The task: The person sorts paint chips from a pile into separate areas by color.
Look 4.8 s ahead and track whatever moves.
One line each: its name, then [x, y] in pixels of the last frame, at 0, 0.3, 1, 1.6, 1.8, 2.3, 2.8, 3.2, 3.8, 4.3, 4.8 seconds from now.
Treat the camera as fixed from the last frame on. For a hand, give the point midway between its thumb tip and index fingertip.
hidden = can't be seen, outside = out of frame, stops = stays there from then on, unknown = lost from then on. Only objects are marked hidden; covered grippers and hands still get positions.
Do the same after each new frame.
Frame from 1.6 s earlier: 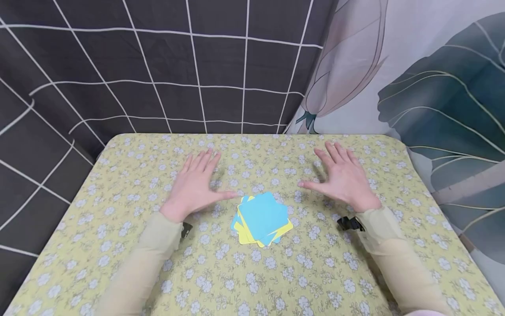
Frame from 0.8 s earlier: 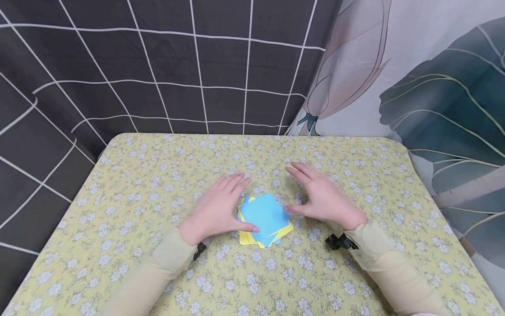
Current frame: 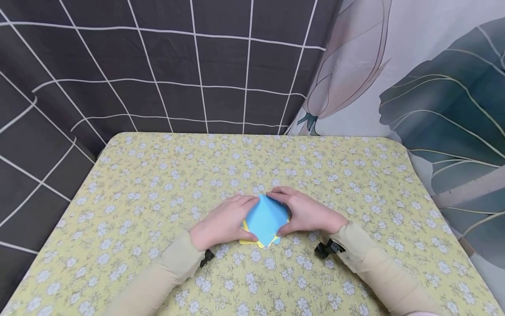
blue square paint chip: [265, 217] [266, 218] [282, 167] [292, 169] stops
yellow square paint chip: hidden hidden [262, 217] [262, 217] [262, 217] [262, 217] [262, 217] [262, 217] [262, 218] [260, 209] [235, 171]
left hand: [262, 219] [262, 220] [273, 168] [285, 168] [284, 167] [282, 158] [267, 176] [264, 206] [258, 222] [253, 209] [231, 174]
right hand: [274, 215] [274, 216] [292, 166] [304, 169] [303, 168] [300, 165] [291, 174] [281, 192] [274, 219] [269, 208] [247, 172]

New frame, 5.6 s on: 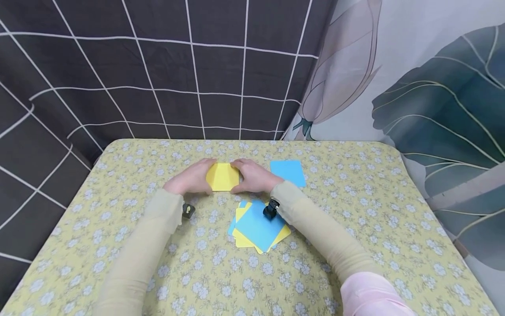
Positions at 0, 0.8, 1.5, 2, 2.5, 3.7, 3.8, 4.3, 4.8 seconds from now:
blue square paint chip: [260, 226] [260, 226] [260, 226] [260, 226] [260, 225] [264, 224] [265, 220] [277, 185] [290, 157]
left hand: [215, 177] [230, 181] [248, 208] [253, 221] [253, 222] [258, 226] [259, 221] [269, 186] [282, 158]
right hand: [233, 177] [245, 175] [263, 188] [267, 201] [269, 219] [271, 224] [271, 219] [286, 185] [300, 157]

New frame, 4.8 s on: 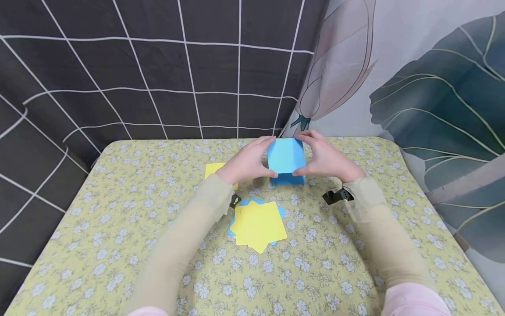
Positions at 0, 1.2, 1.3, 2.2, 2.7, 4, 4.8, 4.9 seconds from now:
blue square paint chip: [286, 155] [286, 170] stops
left hand: [280, 156] [282, 167] [282, 162] [250, 164] [249, 186] [262, 227] stops
right hand: [298, 155] [297, 164] [297, 161] [294, 163] [286, 176] [273, 221] stops

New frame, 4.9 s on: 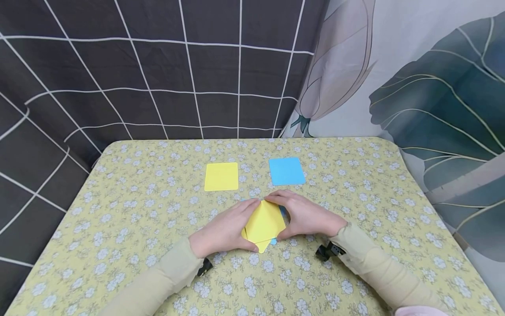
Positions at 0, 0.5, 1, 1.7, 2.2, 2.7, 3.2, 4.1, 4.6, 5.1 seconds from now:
yellow square paint chip: [264, 221] [263, 216] [261, 211] [252, 200] [243, 190] [232, 182] [223, 174] stops
left hand: [263, 225] [261, 219] [256, 213] [245, 200] [235, 192] [224, 184] [215, 174] stops
right hand: [273, 220] [272, 214] [270, 209] [262, 198] [253, 189] [242, 182] [234, 172] [231, 173] stops

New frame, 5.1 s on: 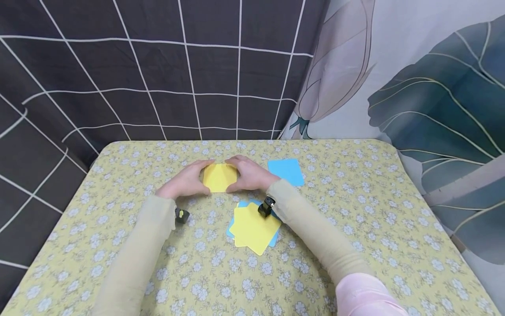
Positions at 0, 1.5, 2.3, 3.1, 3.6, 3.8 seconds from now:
left hand: [213, 176] [240, 202] [253, 224] [256, 224] [257, 221] [258, 219]
right hand: [228, 175] [252, 181] [262, 204] [267, 230] stops

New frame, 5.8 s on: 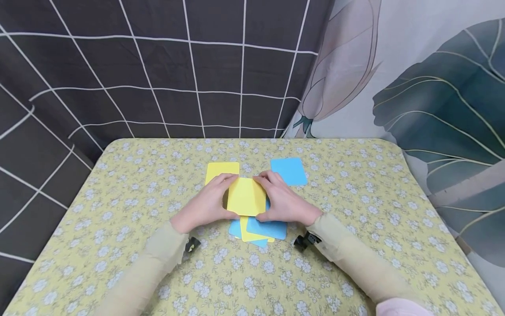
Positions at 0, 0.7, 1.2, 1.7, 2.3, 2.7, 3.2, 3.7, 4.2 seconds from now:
yellow square paint chip: [246, 197] [224, 171] [220, 170] [222, 176] stops
left hand: [241, 196] [217, 170] [213, 170] [216, 176] [216, 174] [221, 172] [239, 183] [261, 207] [269, 215]
right hand: [257, 197] [234, 170] [230, 170] [231, 176] [233, 172] [240, 167] [254, 173] [274, 200] [279, 220]

